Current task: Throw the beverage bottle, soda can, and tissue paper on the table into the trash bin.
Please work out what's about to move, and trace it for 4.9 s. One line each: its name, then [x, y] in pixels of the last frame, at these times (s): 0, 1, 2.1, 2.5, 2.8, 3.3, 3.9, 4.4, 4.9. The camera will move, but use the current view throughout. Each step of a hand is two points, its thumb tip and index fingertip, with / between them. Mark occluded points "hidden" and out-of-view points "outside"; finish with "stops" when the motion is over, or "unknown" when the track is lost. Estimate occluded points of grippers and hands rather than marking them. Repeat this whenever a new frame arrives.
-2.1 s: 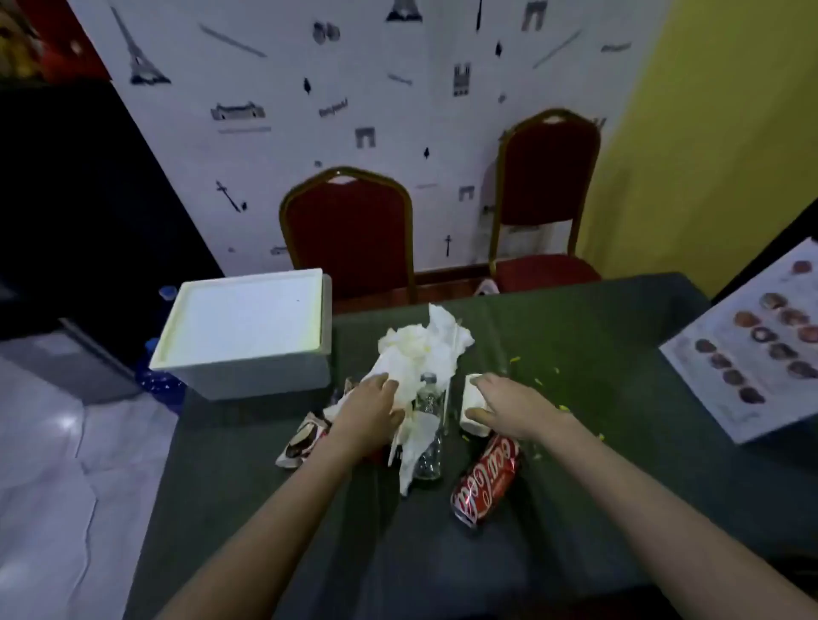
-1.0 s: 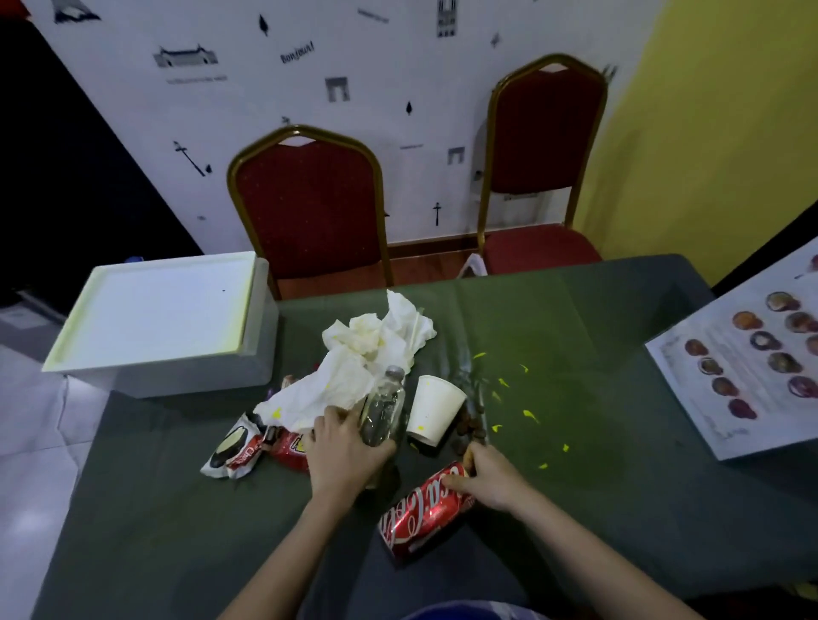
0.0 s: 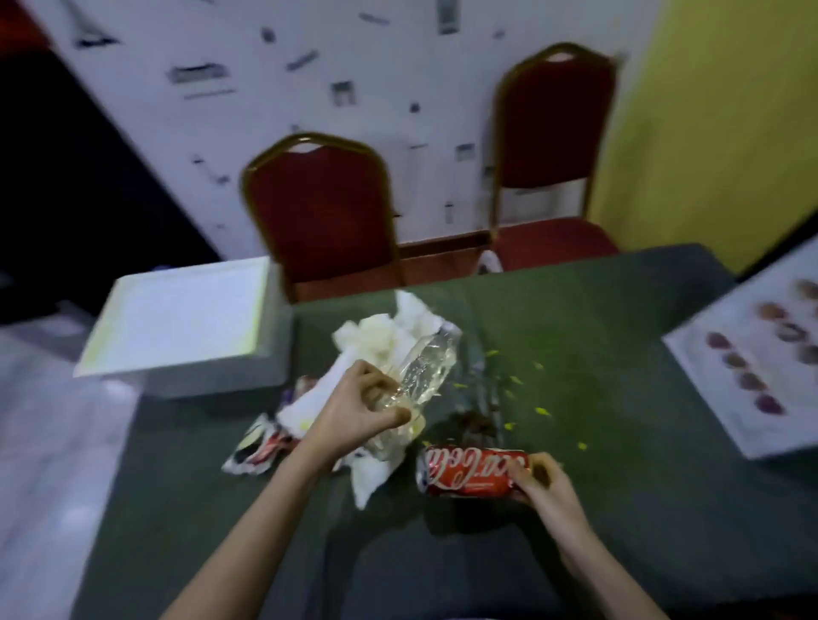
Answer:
clear plastic bottle: [417, 384] outside [179, 614] outside outside hidden hidden hidden hidden
red Coca-Cola can: [476, 472] outside [200, 583] [200, 583] [200, 583] hidden hidden hidden hidden
white paper cup: [394, 428] outside outside outside outside hidden hidden hidden hidden
yellow-stained white tissue: [326, 403] [326, 403] [326, 403] [326, 403] [326, 403] [326, 403] [326, 403] [352, 443] [342, 455]
left hand: [408, 416]/[398, 395] outside [178, 619]/outside outside outside [177, 537]/[180, 532] [232, 485]/[230, 448] [255, 477]/[262, 429] [274, 471]/[279, 435]
right hand: [508, 467]/[515, 481] outside [172, 591]/[173, 566] outside/[26, 619] outside [275, 513]/[285, 470] [317, 449]/[321, 387] [345, 450]/[357, 424] [353, 458]/[348, 427]

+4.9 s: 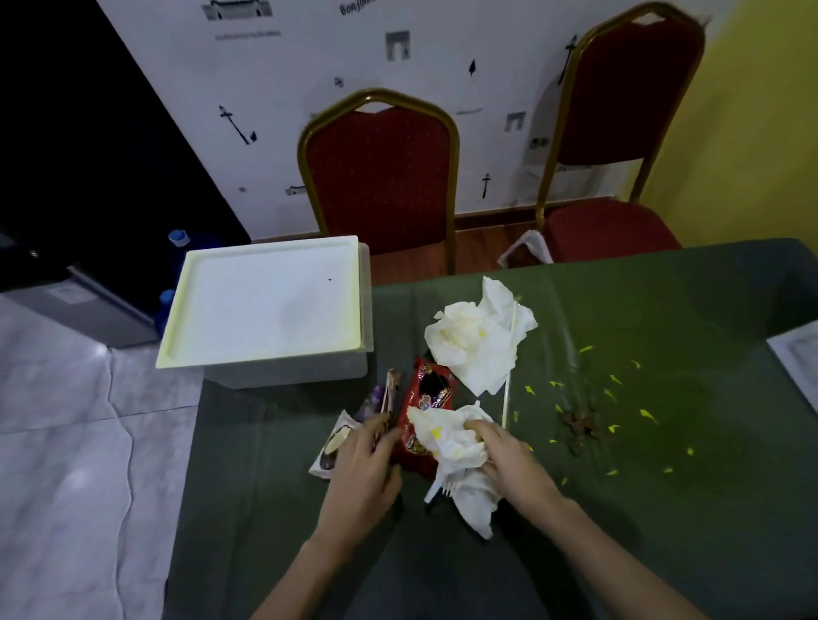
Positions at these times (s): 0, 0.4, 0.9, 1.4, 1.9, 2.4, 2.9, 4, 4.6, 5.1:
yellow-stained white tissue: [454, 454] [485, 427] [485, 444] [473, 442] [476, 451] [476, 450] [462, 435] [102, 604] outside outside
crumpled white tissue: [481, 335] [481, 335] [476, 337] [486, 323] [507, 342] [551, 394] [545, 400] [148, 554] outside [188, 580]
pale wooden chopsticks: [507, 390] [507, 390] [507, 390] [507, 390] [507, 390] [507, 390] [510, 470] [70, 562] [184, 599] [232, 614]
left hand: [395, 471]/[399, 433] [515, 498]/[490, 440] [472, 500]/[475, 462] [480, 470]/[481, 441] [480, 487]/[488, 461] [476, 486]/[486, 464] [465, 469]/[473, 444] outside outside [188, 618]/outside
right hand: [472, 459]/[462, 426] [519, 445]/[495, 432] [495, 367]/[461, 319] [507, 343]/[505, 334] [536, 359]/[519, 344] [560, 414]/[539, 410] [563, 424]/[541, 415] [146, 593]/[133, 577] outside [196, 602]/[202, 567]

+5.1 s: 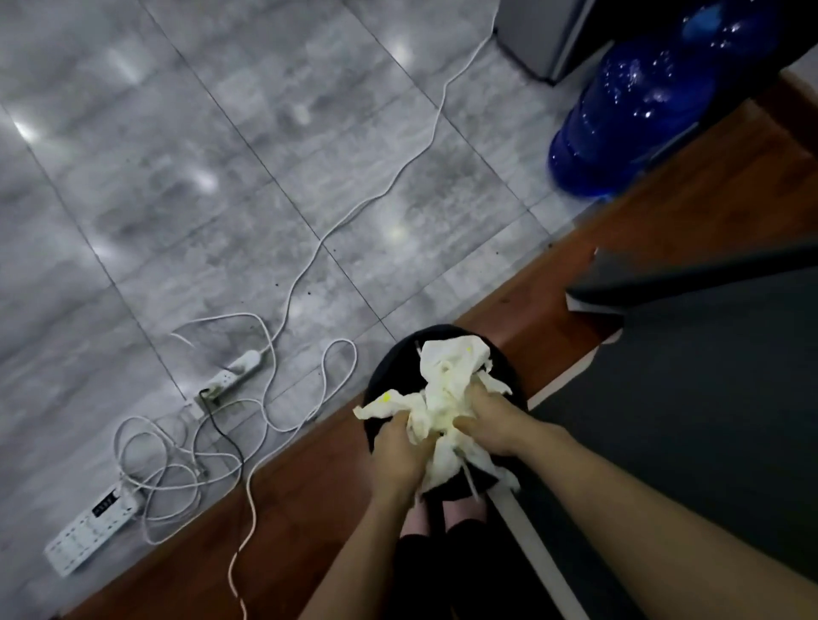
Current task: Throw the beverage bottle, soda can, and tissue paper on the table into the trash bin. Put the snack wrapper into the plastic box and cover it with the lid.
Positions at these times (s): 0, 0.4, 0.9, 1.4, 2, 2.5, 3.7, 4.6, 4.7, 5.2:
crumpled white tissue: [456, 377] [480, 399] hidden hidden hidden hidden hidden hidden hidden hidden
pale wooden chopsticks: [468, 477] [462, 422] [462, 422] hidden hidden hidden hidden hidden hidden hidden
left hand: [440, 427]/[428, 423] [435, 444]/[443, 436] unknown
right hand: [453, 416]/[471, 379] [481, 439]/[479, 426] unknown

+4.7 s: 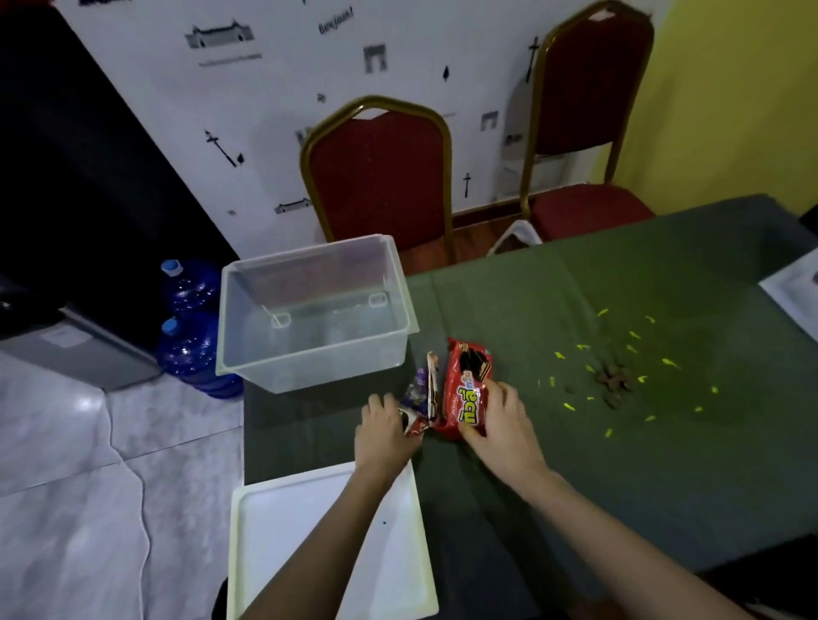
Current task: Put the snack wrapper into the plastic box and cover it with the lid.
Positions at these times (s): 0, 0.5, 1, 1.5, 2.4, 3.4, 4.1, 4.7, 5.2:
white plastic box lid: [330, 547] [330, 547] [330, 547] [330, 547] [330, 547] [331, 543] [313, 338] [309, 300] [313, 297]
red snack packet: [465, 389] [475, 381] [495, 388] [452, 318] [347, 322] [347, 322] hidden hidden hidden
bunch of small snack packets: [418, 404] [416, 384] [446, 384] [270, 279] [308, 342] [308, 342] hidden hidden hidden
left hand: [423, 429]/[394, 397] [430, 388]/[403, 353] [459, 402]/[443, 370] [291, 296]/[262, 257] [286, 304]/[284, 307] [238, 568]/[228, 539] [219, 368]/[194, 337] [220, 310]/[214, 290] [225, 308]/[219, 287]
right hand: [461, 426]/[485, 378] [467, 416]/[499, 350] [493, 416]/[524, 367] [438, 368]/[460, 306] [342, 312]/[344, 310] [405, 489]/[411, 463] [403, 314]/[404, 266] [386, 283]/[387, 251] [388, 286]/[386, 255]

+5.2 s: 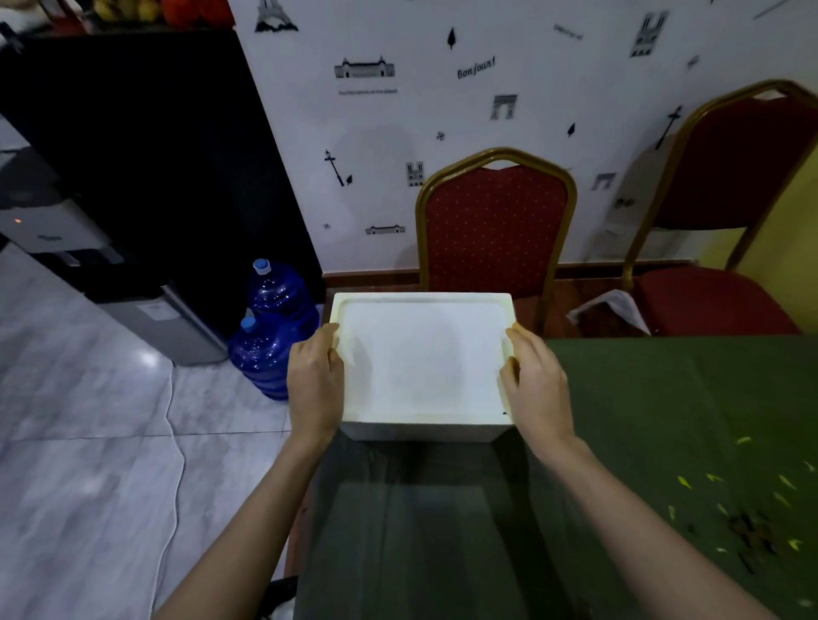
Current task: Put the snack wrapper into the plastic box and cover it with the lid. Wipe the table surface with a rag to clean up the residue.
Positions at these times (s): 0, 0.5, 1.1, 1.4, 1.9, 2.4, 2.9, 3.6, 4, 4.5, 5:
dark green rag: hidden hidden outside outside outside outside outside outside [674, 537] [667, 512] [615, 540]
brown food scraps: [751, 533] [751, 533] [751, 533] [751, 533] [751, 533] [751, 533] [751, 533] [751, 533] [751, 533] [751, 533] [570, 590]
left hand: [333, 350]/[332, 327] [329, 355]/[332, 335] outside outside outside outside outside [564, 599]/[548, 529] outside/[484, 569] [496, 613]/[485, 557] outside/[486, 605]
right hand: [506, 364]/[510, 329] [521, 373]/[512, 349] outside outside outside outside outside outside outside/[687, 555] [707, 601]/[704, 515] outside/[638, 573]

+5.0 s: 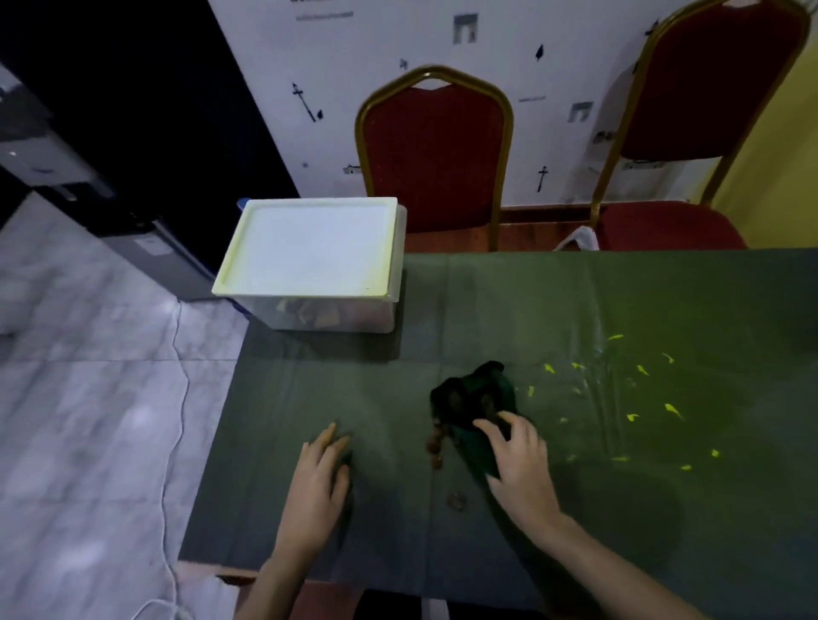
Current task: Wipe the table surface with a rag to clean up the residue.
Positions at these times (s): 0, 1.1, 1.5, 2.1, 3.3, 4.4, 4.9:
dark green rag: [474, 407] [507, 508] [414, 449] [327, 386] [347, 445] [239, 486] [215, 459]
brown food scraps: [437, 446] [357, 459] [354, 458] [287, 480] [287, 480] [226, 513] hidden
left hand: [345, 464]/[349, 441] [244, 506]/[260, 478] [239, 520]/[252, 488] [214, 537]/[216, 498] outside/[223, 567] outside/[166, 570] outside/[155, 577]
right hand: [487, 483]/[480, 427] [468, 558]/[506, 545] [372, 491]/[403, 476] [338, 434]/[340, 392] [332, 502]/[351, 439] [219, 552]/[224, 473] [195, 515]/[204, 444]

